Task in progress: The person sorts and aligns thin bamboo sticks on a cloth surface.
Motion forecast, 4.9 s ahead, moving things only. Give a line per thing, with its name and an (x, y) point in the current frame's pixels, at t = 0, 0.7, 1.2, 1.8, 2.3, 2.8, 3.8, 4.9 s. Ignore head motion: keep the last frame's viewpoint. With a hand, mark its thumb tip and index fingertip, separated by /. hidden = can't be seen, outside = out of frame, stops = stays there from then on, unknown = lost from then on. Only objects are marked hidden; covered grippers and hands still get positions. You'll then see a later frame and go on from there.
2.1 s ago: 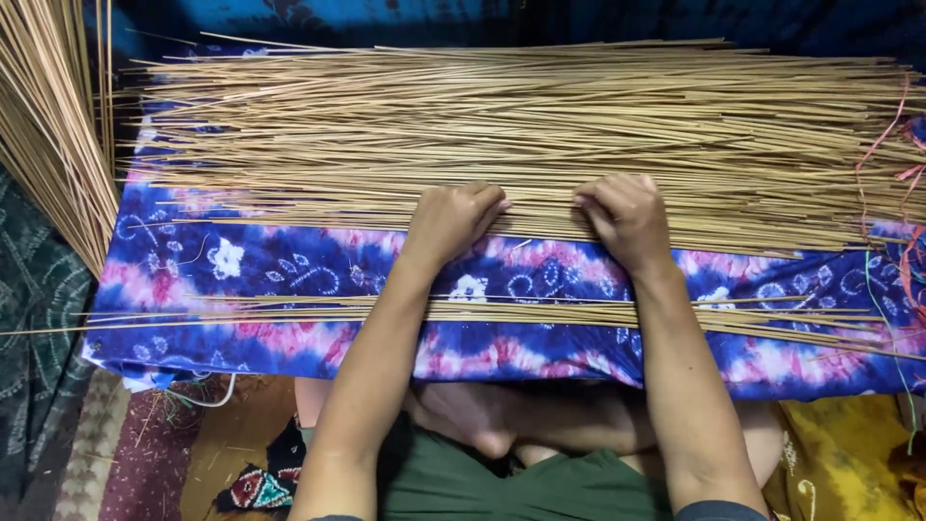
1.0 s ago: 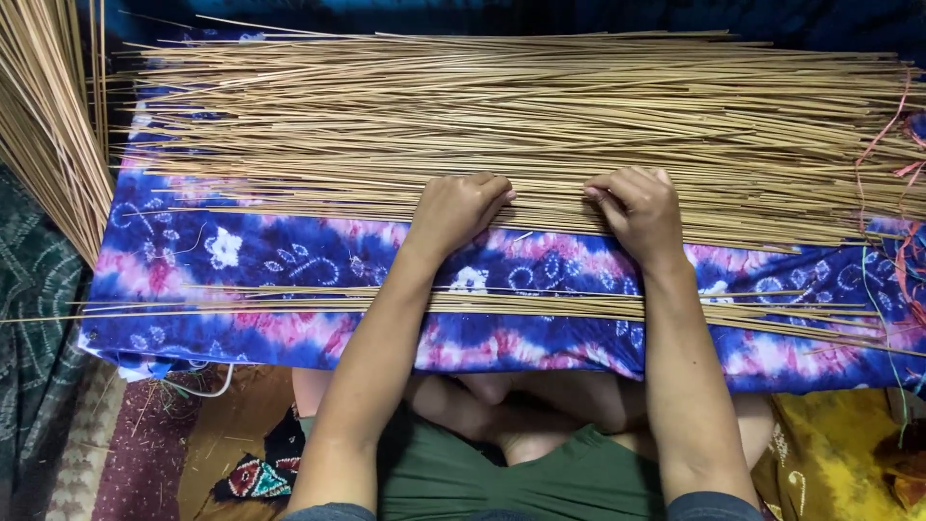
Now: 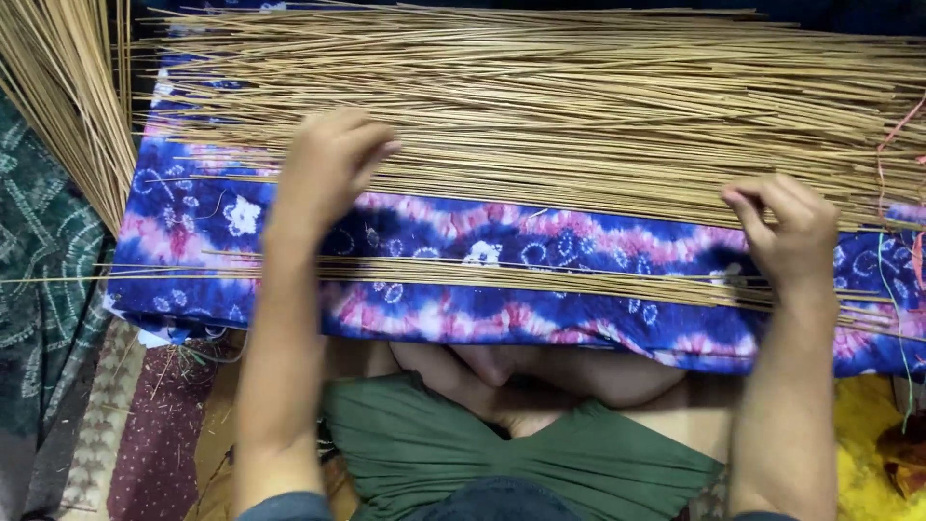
small bundle of thin bamboo sticks: (518, 278) (527, 270) (535, 278) (540, 275) (547, 258) (551, 245) (538, 243) (442, 238)
left hand: (398, 143)/(395, 139) (387, 273)/(380, 246) (386, 276)/(377, 263) (382, 271)/(377, 260) (378, 258)/(366, 249) (426, 237)/(410, 235) (434, 236)/(422, 236) (527, 238)/(527, 236)
right hand: (726, 191)/(729, 186) (658, 288)/(667, 268) (655, 290)/(675, 281) (663, 292)/(681, 280) (679, 275)/(698, 271) (657, 258)/(677, 254) outside (823, 236)/(772, 216)

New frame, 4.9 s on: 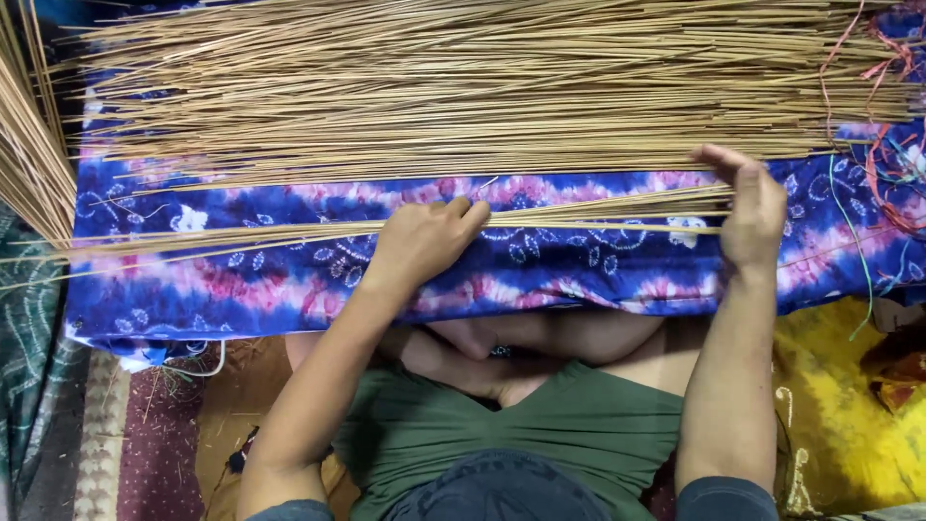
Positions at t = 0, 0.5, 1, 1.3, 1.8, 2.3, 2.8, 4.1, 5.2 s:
small bundle of thin bamboo sticks: (369, 227) (484, 29) (762, 40) (677, 50) (602, 53) (613, 37) (369, 251) (397, 264) (397, 264)
left hand: (468, 214)/(466, 212) (518, 213)/(535, 199) (560, 237)/(560, 179) (554, 233)/(562, 212) (560, 245)/(544, 257) (523, 253)/(529, 235) (442, 245)/(459, 228) (459, 143)/(458, 125) (501, 143)/(515, 125)
right hand: (751, 164)/(707, 152) (617, 170)/(608, 187) (614, 169)/(557, 168) (546, 156)/(536, 159) (531, 154)/(521, 174) (553, 145)/(543, 191) (593, 245)/(597, 233) (547, 138)/(551, 131) (606, 106)/(607, 111)

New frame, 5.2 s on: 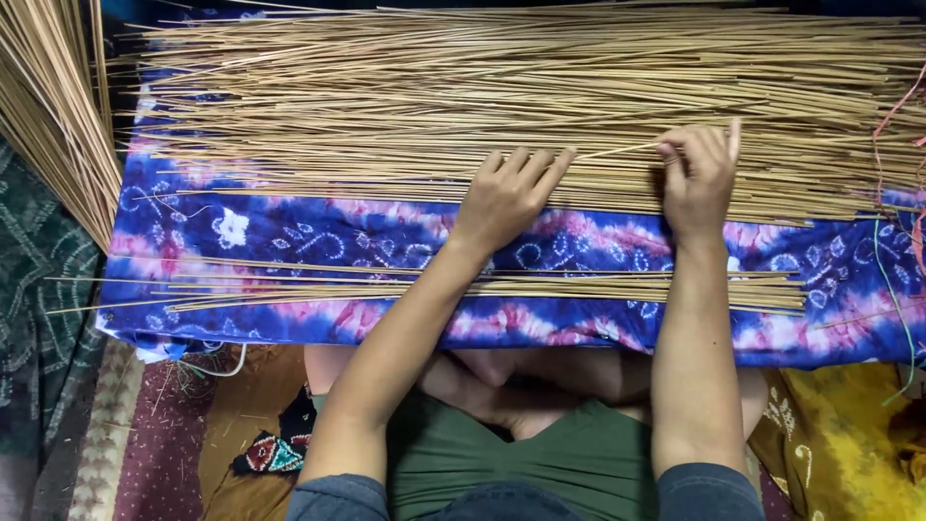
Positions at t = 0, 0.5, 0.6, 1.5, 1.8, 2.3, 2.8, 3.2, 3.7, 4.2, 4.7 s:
single long thin bamboo stick: hidden (432, 14) (541, 14) (270, 218) (288, 213) (295, 198) (302, 198) (312, 189) (323, 188) (334, 184) (345, 186)
left hand: (551, 166)/(568, 151) (575, 193)/(590, 178) (574, 191)/(589, 179) (554, 186)/(552, 181) (532, 186)/(533, 184) (508, 185)/(507, 184) (512, 189)/(513, 188) (506, 184)/(507, 184) stops
right hand: (657, 142)/(656, 146) (748, 127)/(735, 133) (775, 128)/(755, 134) (571, 193)/(573, 191) (577, 185)/(578, 180) (574, 182)/(574, 180) (578, 185)/(579, 182) (580, 185)/(580, 183) (564, 186)/(565, 183) (569, 186)/(571, 181) (573, 186)/(573, 182)

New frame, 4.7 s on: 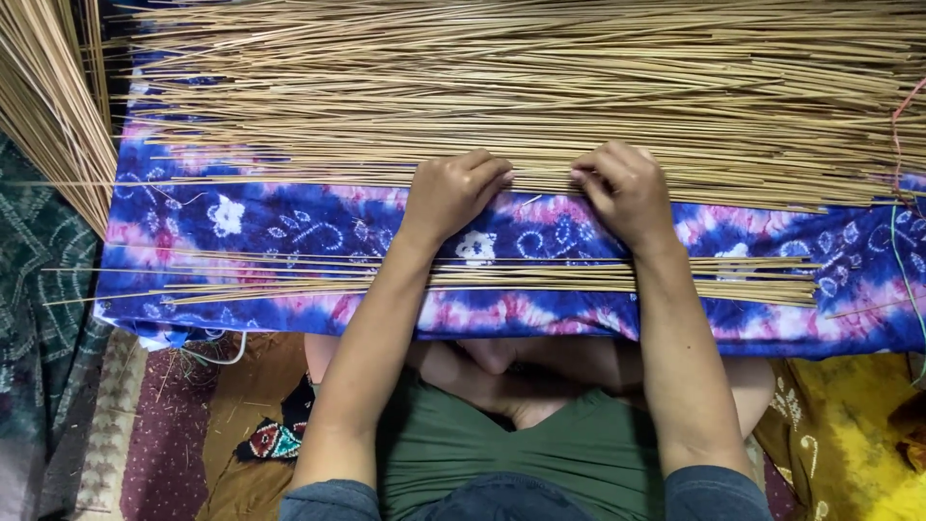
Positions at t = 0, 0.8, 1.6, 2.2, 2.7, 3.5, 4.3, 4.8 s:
single long thin bamboo stick: (340, 181) (356, 181) (382, 177) (425, 184) (434, 183) (463, 181) (504, 181) (527, 187)
right hand: (576, 176)/(576, 172) (555, 181)/(553, 178) (569, 172)/(573, 169) (551, 180)/(550, 179) (552, 181)/(551, 179) (561, 176)/(561, 173) (575, 171)/(580, 167) (564, 179)/(565, 177)

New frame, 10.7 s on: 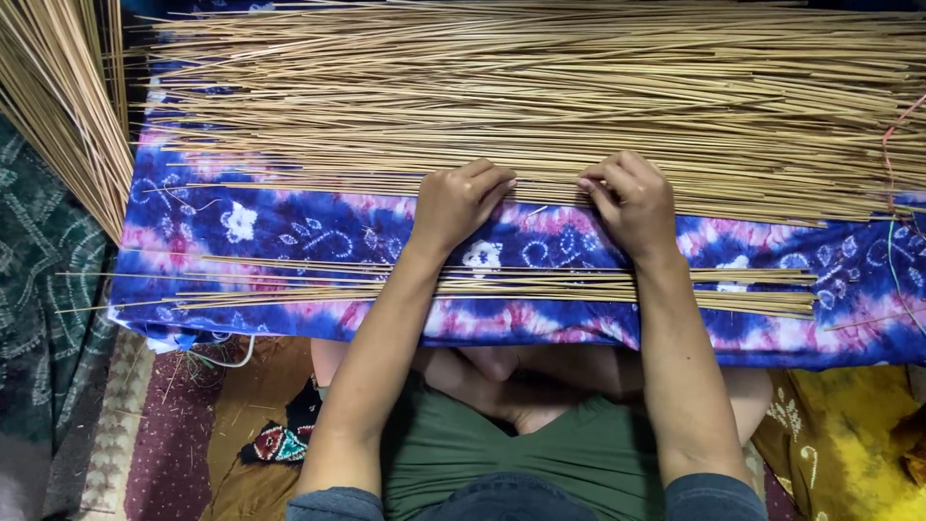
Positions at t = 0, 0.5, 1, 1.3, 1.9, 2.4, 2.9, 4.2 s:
left hand: (507, 183)/(510, 183) (517, 186)/(520, 186) (510, 185)/(517, 184) (512, 187)/(515, 188) (515, 196)/(522, 194) stops
right hand: (584, 184)/(587, 181) (573, 186)/(576, 184) (577, 189)/(575, 185) (575, 183)/(580, 184) (556, 193)/(558, 191) (563, 192)/(566, 191) (566, 190)/(568, 187) (549, 197)/(549, 197)

